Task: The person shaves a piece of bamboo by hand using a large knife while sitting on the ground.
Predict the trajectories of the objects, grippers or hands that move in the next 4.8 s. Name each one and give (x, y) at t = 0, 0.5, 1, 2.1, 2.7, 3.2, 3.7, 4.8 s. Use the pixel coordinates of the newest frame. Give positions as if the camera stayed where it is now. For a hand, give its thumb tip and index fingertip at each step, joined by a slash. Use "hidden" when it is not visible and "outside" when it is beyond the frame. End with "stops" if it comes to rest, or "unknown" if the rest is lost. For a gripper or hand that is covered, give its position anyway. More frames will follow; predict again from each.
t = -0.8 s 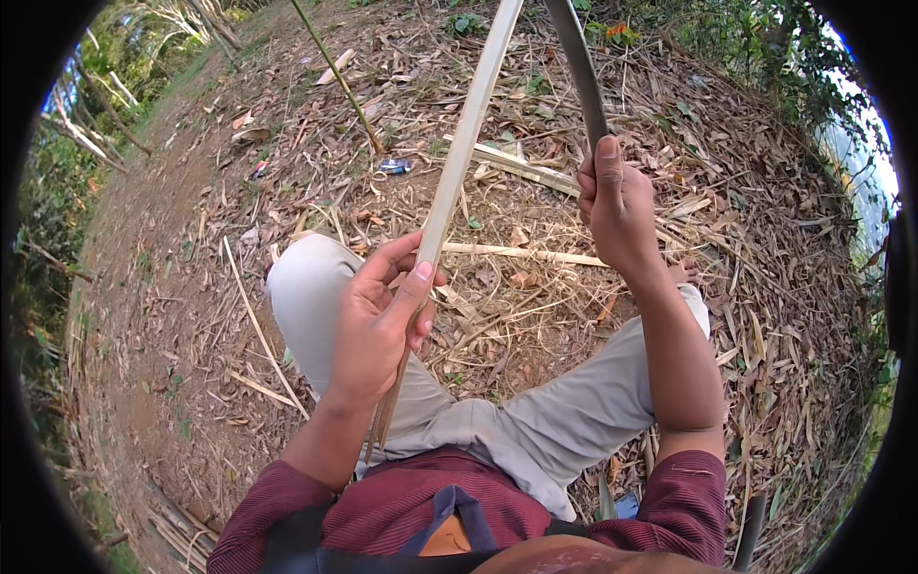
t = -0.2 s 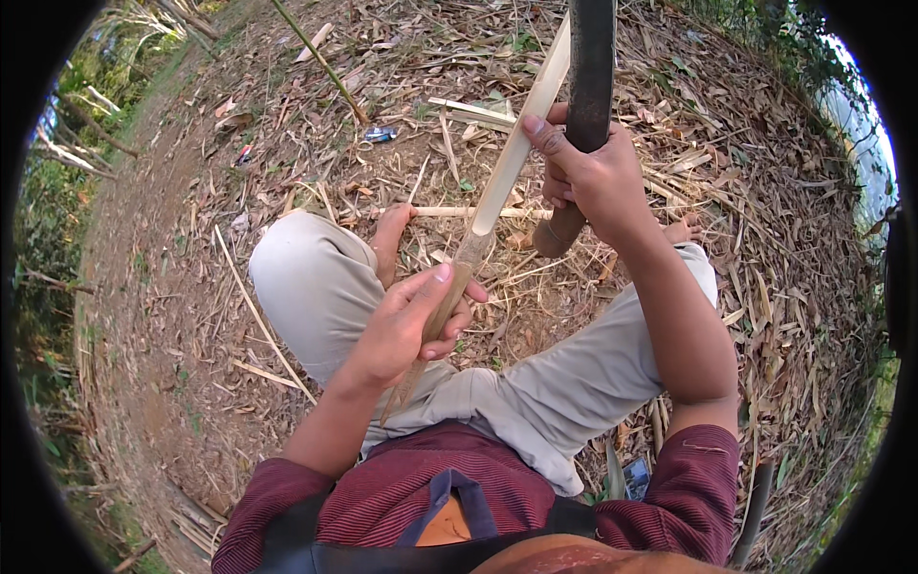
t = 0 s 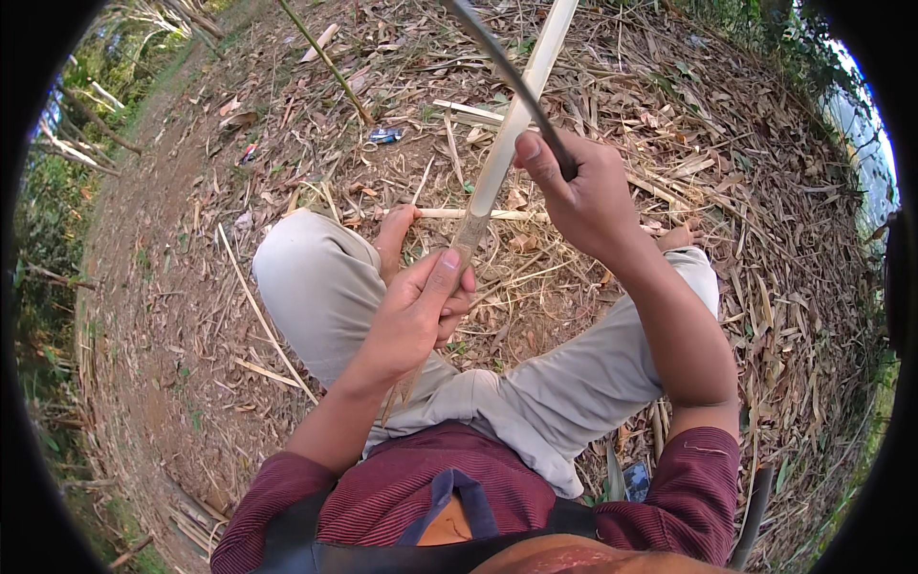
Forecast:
long pale bamboo strip: (503, 149) (493, 142) (477, 131) (476, 123) (478, 150) (487, 182) (374, 70) (290, 82)
large machete knife with wooden handle: (519, 86) (421, 230) (433, 211) (453, 106) (517, 85) (526, 81) (511, 151) (482, 162)
left hand: (452, 251)/(480, 271) (459, 245)/(469, 272) (442, 238)/(459, 266) (435, 221)/(460, 221) (438, 255)/(458, 271) (460, 295)/(472, 305) (415, 144)/(430, 136) (346, 118)/(390, 107)
right hand: (508, 145)/(530, 174) (462, 259)/(518, 210) (477, 229)/(532, 181) (509, 155)/(535, 173) (562, 102)/(536, 153) (548, 115)/(544, 149) (473, 216)/(495, 204) (465, 217)/(475, 224)

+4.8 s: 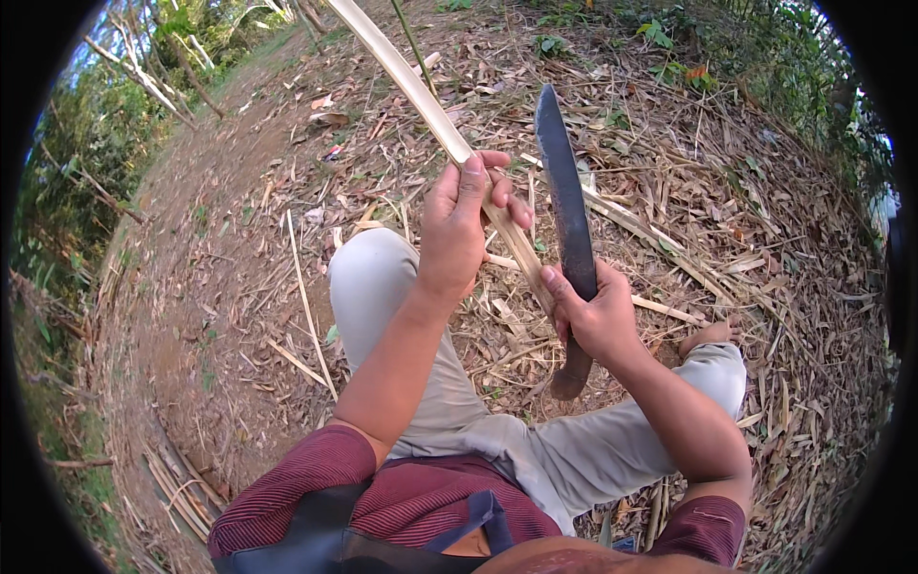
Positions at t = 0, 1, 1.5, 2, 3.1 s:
long pale bamboo strip: (426, 108) (589, 212) (588, 206) (540, 207) (560, 247)
large machete knife with wooden handle: (572, 230) (511, 274) (523, 283) (747, 147) hidden
left hand: (475, 159)/(510, 160) (558, 290)/(569, 299) (550, 309)/(560, 283) (513, 282)/(543, 293) (523, 332)/(527, 359)
right hand: (547, 274)/(553, 283) (538, 311)/(593, 289) (549, 315)/(610, 267) (754, 176)/(721, 220) (698, 154)/(702, 218)

